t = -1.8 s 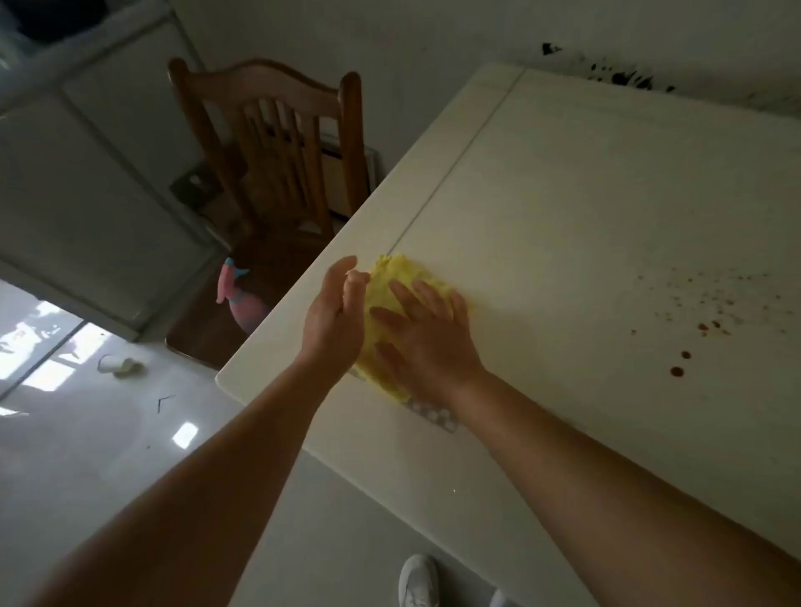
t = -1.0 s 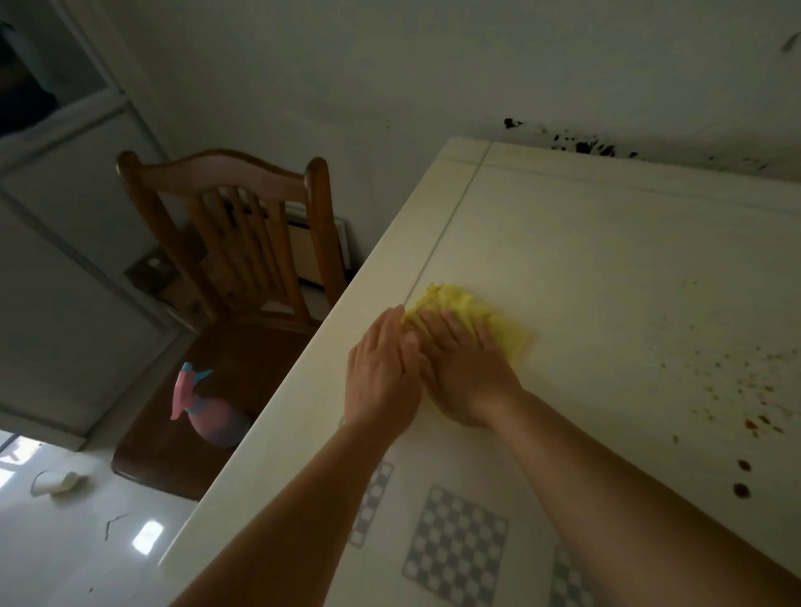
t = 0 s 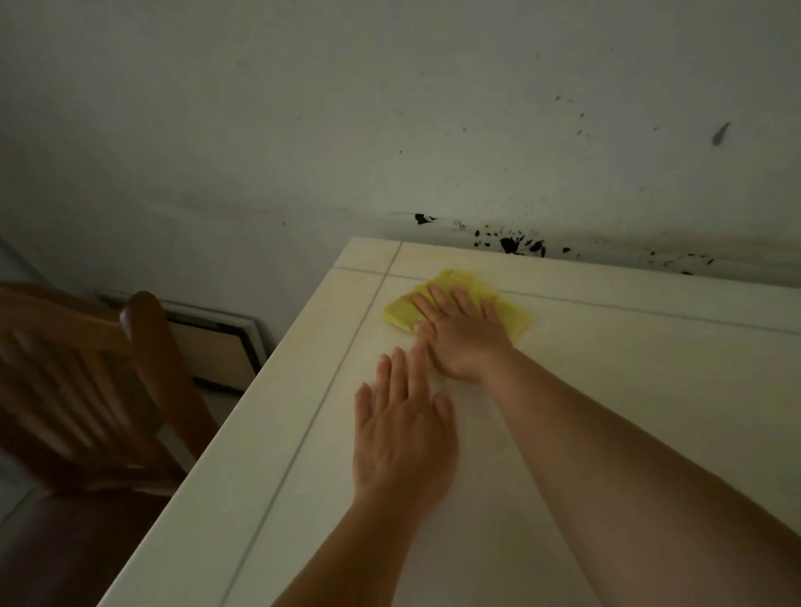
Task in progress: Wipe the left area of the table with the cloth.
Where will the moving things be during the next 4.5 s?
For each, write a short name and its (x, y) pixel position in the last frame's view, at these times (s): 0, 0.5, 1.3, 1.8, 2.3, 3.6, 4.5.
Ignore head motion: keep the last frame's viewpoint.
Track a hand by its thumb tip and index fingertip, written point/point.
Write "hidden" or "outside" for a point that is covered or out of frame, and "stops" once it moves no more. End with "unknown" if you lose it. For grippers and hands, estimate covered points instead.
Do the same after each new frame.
yellow cloth: (456, 315) (576, 304) (519, 514) outside hidden (676, 338) outside
left hand: (438, 387)/(414, 336) (453, 398)/(432, 353) (399, 450)/(409, 421) outside/(413, 592) outside (584, 449)/(548, 410) (588, 468)/(556, 432)
right hand: (418, 318)/(415, 289) (518, 302)/(529, 272) (489, 552)/(449, 483) unknown

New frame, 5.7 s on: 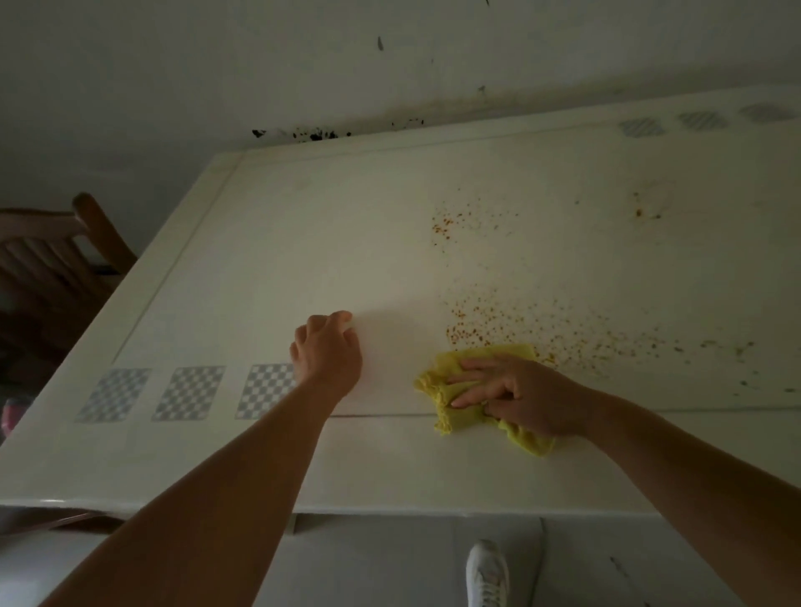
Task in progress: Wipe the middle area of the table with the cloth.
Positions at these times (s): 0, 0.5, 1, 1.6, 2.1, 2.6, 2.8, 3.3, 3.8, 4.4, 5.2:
yellow cloth: (486, 394) (457, 247) (461, 160) (587, 142) (501, 213) (525, 328) (543, 375) (641, 394) (583, 254) (582, 137) (669, 132)
left hand: (346, 330)/(348, 315) (381, 232)/(383, 227) (432, 177)/(425, 166) (431, 180)/(427, 173) (428, 193)/(435, 193) (441, 280)/(455, 273) (453, 314)/(467, 303) (470, 312)/(486, 305) (509, 239)/(509, 205) (538, 171)/(533, 144) (547, 162)/(541, 158)
right hand: (479, 407)/(446, 400) (441, 252)/(420, 244) (445, 159)/(436, 149) (573, 141)/(566, 129) (510, 218)/(477, 214) (532, 338)/(497, 341) (554, 387)/(513, 387) (640, 407)/(614, 405) (585, 250)/(552, 245) (574, 136)/(554, 124) (660, 131)/(638, 122)

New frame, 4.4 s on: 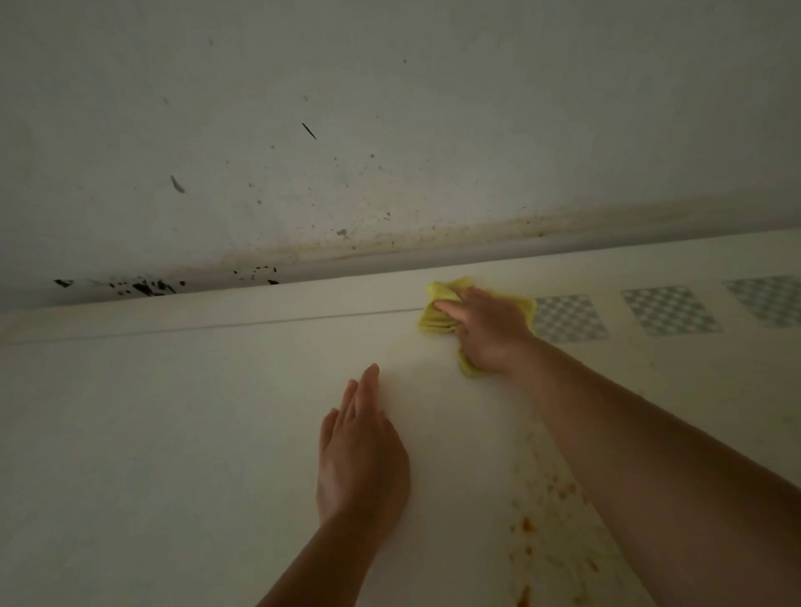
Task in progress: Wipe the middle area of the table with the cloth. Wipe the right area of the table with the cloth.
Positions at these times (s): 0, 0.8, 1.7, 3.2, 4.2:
yellow cloth: (476, 320) (611, 331) outside (683, 596) (701, 343)
left hand: (369, 417)/(367, 362) (386, 402)/(389, 379) outside (529, 518)/(526, 475) (553, 446)/(540, 415)
right hand: (461, 322)/(434, 296) (595, 330)/(561, 305) outside (672, 592)/(594, 570) (705, 344)/(648, 335)

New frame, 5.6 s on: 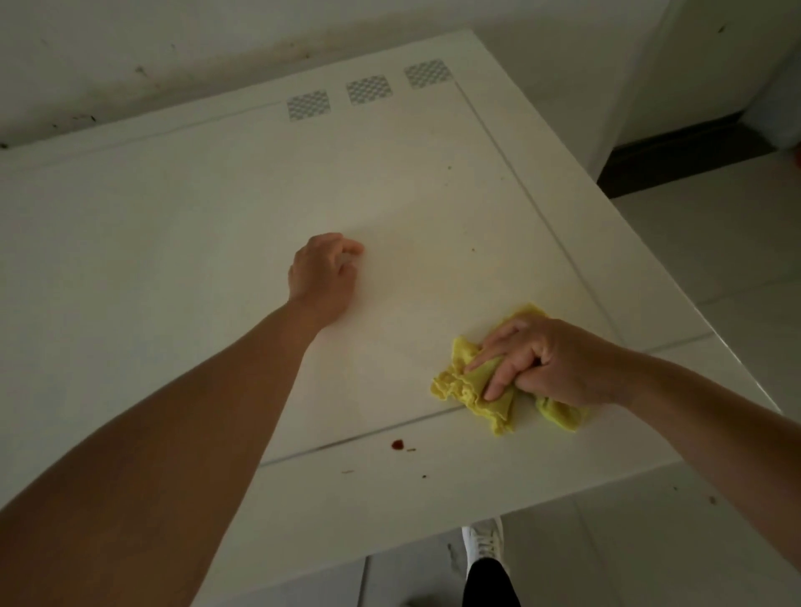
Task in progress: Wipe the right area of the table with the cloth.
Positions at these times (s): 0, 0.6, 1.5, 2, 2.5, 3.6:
yellow cloth: (511, 373) (380, 364) (377, 428) (529, 379) (466, 191) (501, 88)
left hand: (347, 261)/(358, 249) (348, 267)/(361, 249) (300, 315)/(319, 308) (324, 314)/(332, 298) (377, 177)/(381, 161) (401, 121)/(392, 111)
right hand: (513, 384)/(479, 395) (348, 402)/(324, 349) (345, 468)/(327, 410) (505, 398)/(474, 350) (448, 198)/(428, 174) (470, 79)/(492, 63)

